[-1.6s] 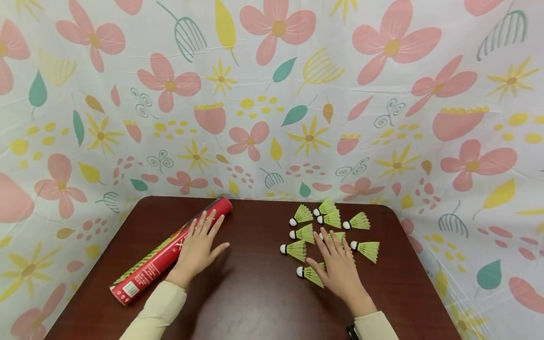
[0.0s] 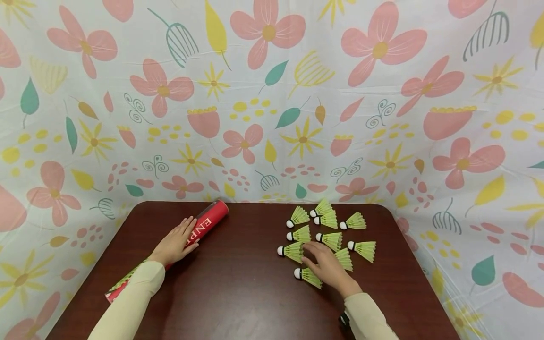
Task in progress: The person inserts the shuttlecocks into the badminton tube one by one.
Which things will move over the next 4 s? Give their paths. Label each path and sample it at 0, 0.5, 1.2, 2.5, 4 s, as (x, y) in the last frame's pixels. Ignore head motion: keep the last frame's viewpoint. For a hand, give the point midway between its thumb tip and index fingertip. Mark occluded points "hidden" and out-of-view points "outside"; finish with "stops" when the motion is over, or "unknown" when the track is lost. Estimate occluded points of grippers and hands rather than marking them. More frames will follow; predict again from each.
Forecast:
red badminton tube: (168, 253) (168, 253) (168, 253) (179, 252) (195, 252)
yellow-green shuttlecock: (292, 251) (292, 251) (291, 251) (296, 241) (292, 219)
left hand: (206, 233) (204, 235) (204, 234) (213, 240) (225, 250)
right hand: (311, 253) (307, 256) (307, 257) (312, 246) (313, 225)

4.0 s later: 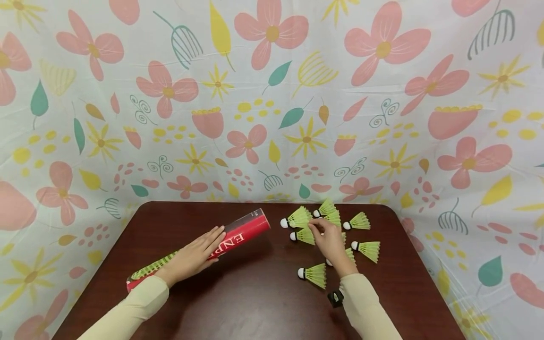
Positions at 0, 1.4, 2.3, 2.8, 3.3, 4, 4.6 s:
yellow-green shuttlecock: (296, 219) (277, 224) (276, 227) hidden hidden hidden hidden
left hand: (229, 249) (239, 254) (238, 256) stops
right hand: (317, 225) (291, 231) (289, 237) (287, 240) (286, 241) (317, 225) (322, 234)

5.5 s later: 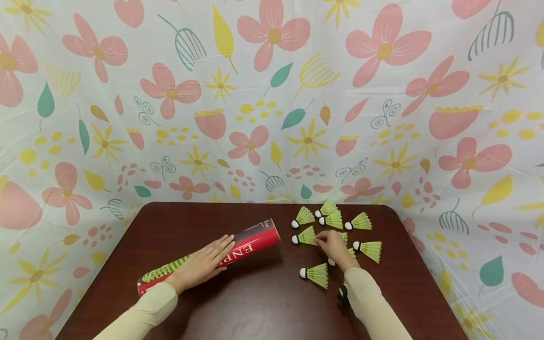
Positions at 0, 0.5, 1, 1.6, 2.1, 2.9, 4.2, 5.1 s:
yellow-green shuttlecock: (305, 237) (304, 233) (299, 228) (291, 229) (286, 231) hidden hidden hidden
right hand: (323, 240) (323, 236) (320, 231) (309, 234) (299, 238) (295, 240) (315, 238) (336, 257)

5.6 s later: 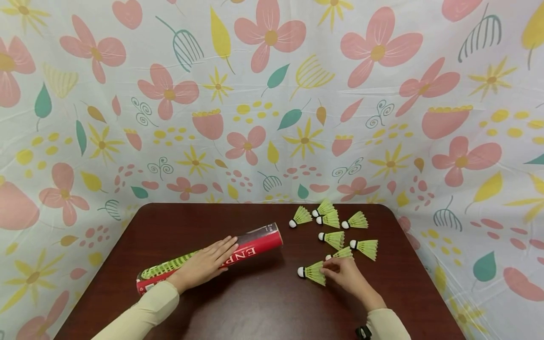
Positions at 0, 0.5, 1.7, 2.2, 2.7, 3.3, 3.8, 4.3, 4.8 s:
yellow-green shuttlecock: (312, 273) (309, 266) (301, 239) (294, 236) (288, 237) (286, 238) hidden hidden hidden
right hand: (329, 269) (324, 268) (319, 244) (311, 241) (302, 242) (298, 244) (296, 244) (293, 247) (305, 243)

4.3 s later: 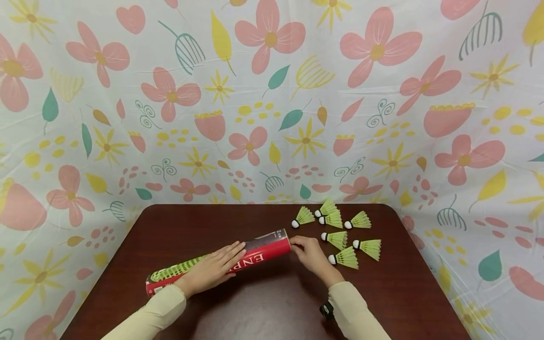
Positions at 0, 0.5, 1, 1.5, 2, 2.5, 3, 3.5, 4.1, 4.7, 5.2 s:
yellow-green shuttlecock: (344, 259) (344, 259) (344, 259) (344, 259) (342, 257) (339, 258) (333, 256) (321, 248) (305, 242) (292, 241) (288, 242)
right hand: (296, 247) (307, 242) (340, 237) (363, 248) (363, 258) (360, 262) (353, 260) (341, 252) (326, 246) (311, 246) (303, 248)

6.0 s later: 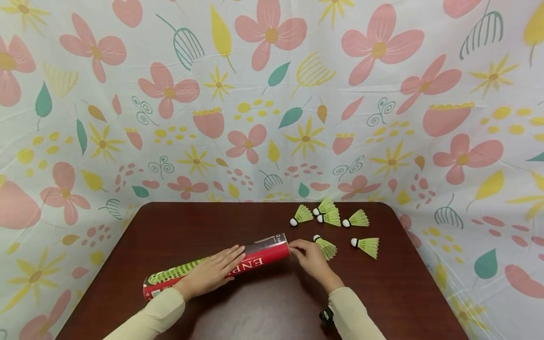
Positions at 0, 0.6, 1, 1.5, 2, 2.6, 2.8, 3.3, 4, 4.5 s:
yellow-green shuttlecock: (325, 246) (325, 246) (325, 246) (325, 246) (325, 246) (328, 244) (328, 240) (321, 240) (310, 243) (300, 244)
right hand: (296, 249) (301, 249) (318, 242) (339, 245) (332, 250) (329, 248) (331, 247) (335, 247) (323, 247) (311, 249)

